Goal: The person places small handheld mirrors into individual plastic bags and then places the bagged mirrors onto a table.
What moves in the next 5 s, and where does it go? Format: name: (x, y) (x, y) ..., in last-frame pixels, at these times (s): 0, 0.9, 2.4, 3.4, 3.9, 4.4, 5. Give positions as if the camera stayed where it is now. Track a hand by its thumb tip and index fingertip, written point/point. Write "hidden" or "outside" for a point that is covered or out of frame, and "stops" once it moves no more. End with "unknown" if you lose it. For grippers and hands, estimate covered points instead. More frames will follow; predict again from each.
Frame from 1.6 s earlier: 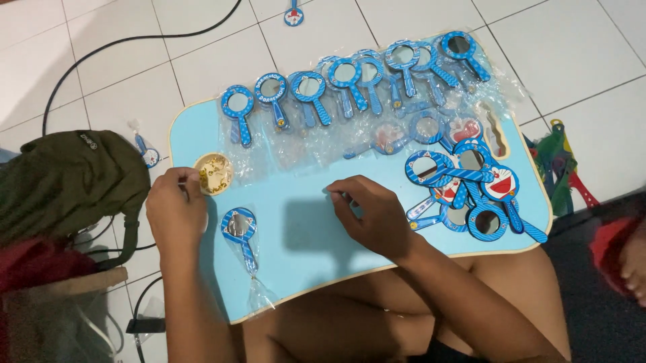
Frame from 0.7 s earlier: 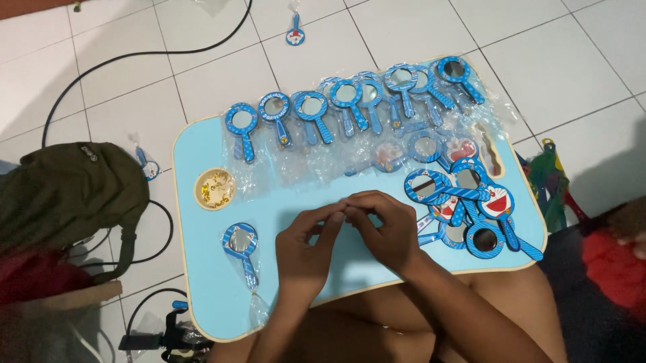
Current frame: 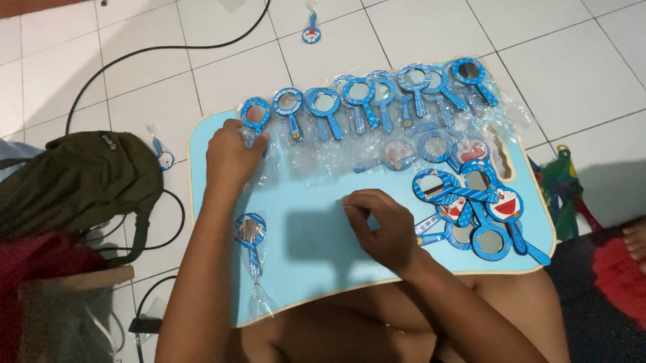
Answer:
blue hand mirror in clear bag: (254, 119) (264, 161) (333, 206) (345, 236) (350, 250) (352, 231) (339, 264)
left hand: (262, 138)/(240, 129) (282, 196)/(239, 157) (313, 205)/(290, 174) (340, 200)/(345, 183) (370, 225)/(361, 210) (368, 222)/(357, 224) (362, 233)/(356, 231)
right hand: (346, 205)/(346, 202) (341, 207)/(340, 200) (395, 184)/(396, 179) (370, 195)/(357, 186) (373, 218)/(368, 213) (370, 220)/(371, 213) (386, 226)/(374, 229)

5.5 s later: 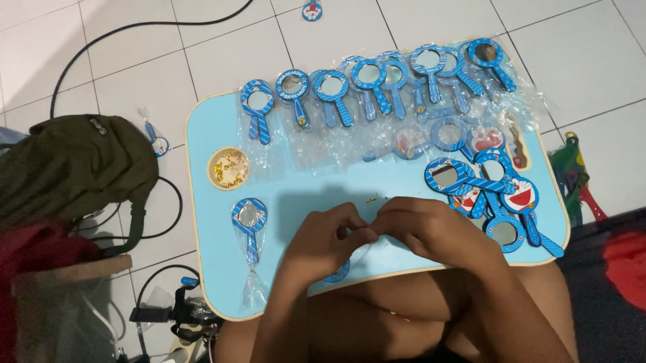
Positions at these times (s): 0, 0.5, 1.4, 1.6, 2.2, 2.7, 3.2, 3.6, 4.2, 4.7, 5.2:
blue hand mirror in clear bag: (340, 264) (354, 267) (337, 226) (335, 236) (339, 274) (332, 257) (324, 238) (327, 233) (328, 231) (332, 225) (336, 229)
left hand: (366, 230)/(361, 234) (379, 231)/(379, 227) (340, 194)/(342, 194) (337, 198)/(341, 198) (374, 248)/(382, 248) (367, 218)/(372, 213) (343, 216)/(344, 213) (344, 205)/(347, 205) (342, 203)/(345, 203) (354, 203)/(359, 199) (368, 211)/(367, 203)
right hand: (388, 227)/(377, 229) (398, 224)/(386, 224) (365, 205)/(364, 201) (368, 202)/(367, 203) (386, 247)/(382, 240) (381, 213)/(390, 216) (376, 213)/(372, 203) (372, 197)/(371, 206) (367, 209)/(366, 208) (374, 202)/(369, 193) (372, 206)/(374, 162)

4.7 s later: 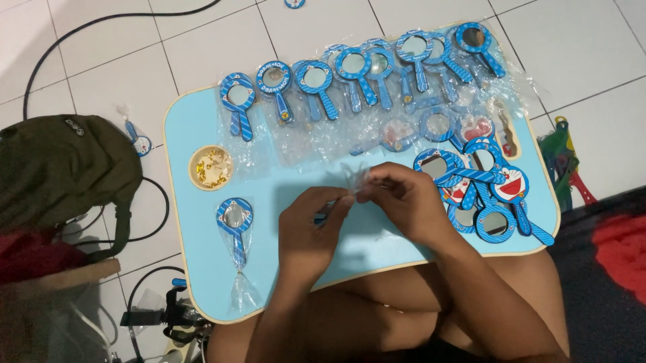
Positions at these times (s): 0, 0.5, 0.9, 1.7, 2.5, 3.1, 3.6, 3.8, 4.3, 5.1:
blue hand mirror in clear bag: (320, 218) (326, 222) (322, 223) (323, 225) (340, 243) (342, 240) (341, 251) (343, 251) (352, 249) (187, 268)
left hand: (342, 195)/(348, 191) (357, 203)/(355, 194) (359, 205)/(349, 189) (352, 203)/(347, 197) (358, 214)/(361, 206) (367, 215)/(372, 206) (375, 219)/(380, 209) (371, 219)/(374, 214) (376, 225)/(372, 208) (169, 246)/(164, 231)
right hand: (364, 192)/(358, 184) (361, 197)/(362, 151) (358, 202)/(358, 156) (364, 204)/(366, 150) (364, 215)/(363, 211) (367, 209)/(364, 201) (366, 212)/(346, 209) (367, 212)/(351, 205) (370, 215)/(362, 213) (348, 208)/(335, 186)

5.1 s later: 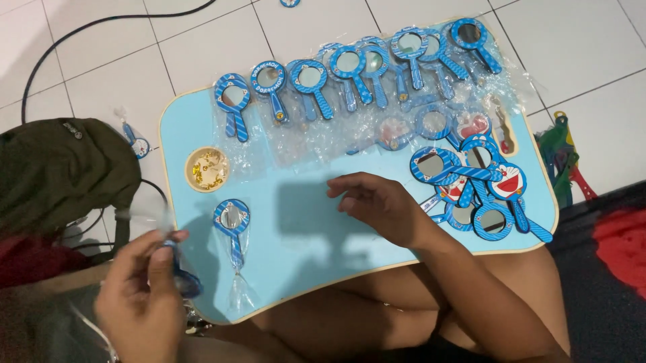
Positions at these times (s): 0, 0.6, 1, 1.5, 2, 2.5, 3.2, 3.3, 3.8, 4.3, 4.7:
blue hand mirror in clear bag: (182, 274) (202, 221) (220, 217) (221, 212) stops
small gold twist tie: hidden hidden hidden hidden hidden hidden hidden hidden (182, 164) (182, 164) (218, 173)
left hand: (167, 251)/(161, 236) (221, 224)/(189, 202) (232, 233)/(210, 191) (241, 191)/(220, 178) (245, 189)/(224, 175) (243, 183)/(218, 172) (155, 186)/(177, 168) (168, 189)/(186, 168) (191, 193)/(196, 178) (213, 182)/(191, 167) (211, 179)/(195, 175)

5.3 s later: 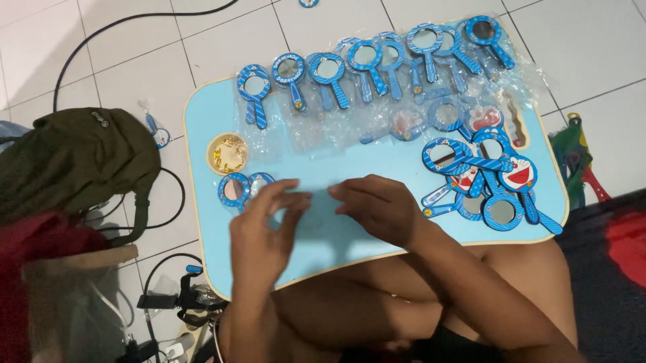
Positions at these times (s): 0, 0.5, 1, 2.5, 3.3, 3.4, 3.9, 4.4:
blue dotted hand mirror in clear bag: (368, 61) (368, 61) (368, 61) (269, 159) (315, 178) (330, 179) (342, 188) (333, 185)
small gold twist tie: (291, 172) (344, 186) hidden hidden hidden hidden hidden hidden
left hand: (304, 206)/(301, 181) (339, 195)/(332, 177) (345, 176)/(337, 160) (284, 161)/(267, 154) (332, 173)/(327, 169) (344, 176)/(339, 174) (353, 189)/(334, 167) (343, 188)/(321, 165)
right hand: (339, 205)/(329, 190) (354, 195)/(348, 196) (383, 144)/(390, 142) (371, 184)/(371, 180) (369, 197)/(361, 165) (374, 178)/(381, 136) (398, 170)/(404, 161) (386, 175)/(388, 163)

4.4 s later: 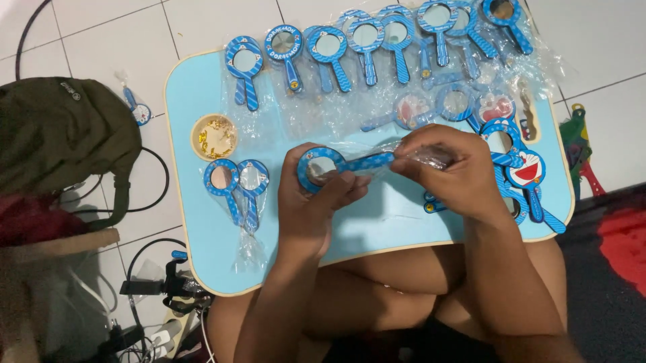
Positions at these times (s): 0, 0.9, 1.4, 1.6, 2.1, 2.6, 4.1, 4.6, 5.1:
blue dotted hand mirror in clear bag: (334, 168) (338, 203) (325, 229) (323, 223) (338, 202) (330, 197) (333, 214) (340, 199) (338, 208)
left hand: (348, 177)/(323, 148) (363, 194)/(361, 194) (353, 202)/(354, 201) (357, 207)/(351, 203) (368, 187)/(362, 183) (354, 191)/(359, 192) (346, 177)/(351, 173) (350, 175)/(356, 169) (357, 177)/(363, 164)
right hand: (398, 164)/(402, 151) (374, 188)/(367, 187) (373, 194)/(364, 193) (371, 188)/(363, 195) (373, 183)/(370, 163) (375, 186)/(369, 180) (378, 181)/(382, 176) (381, 173)/(379, 166) (380, 177)/(372, 160)

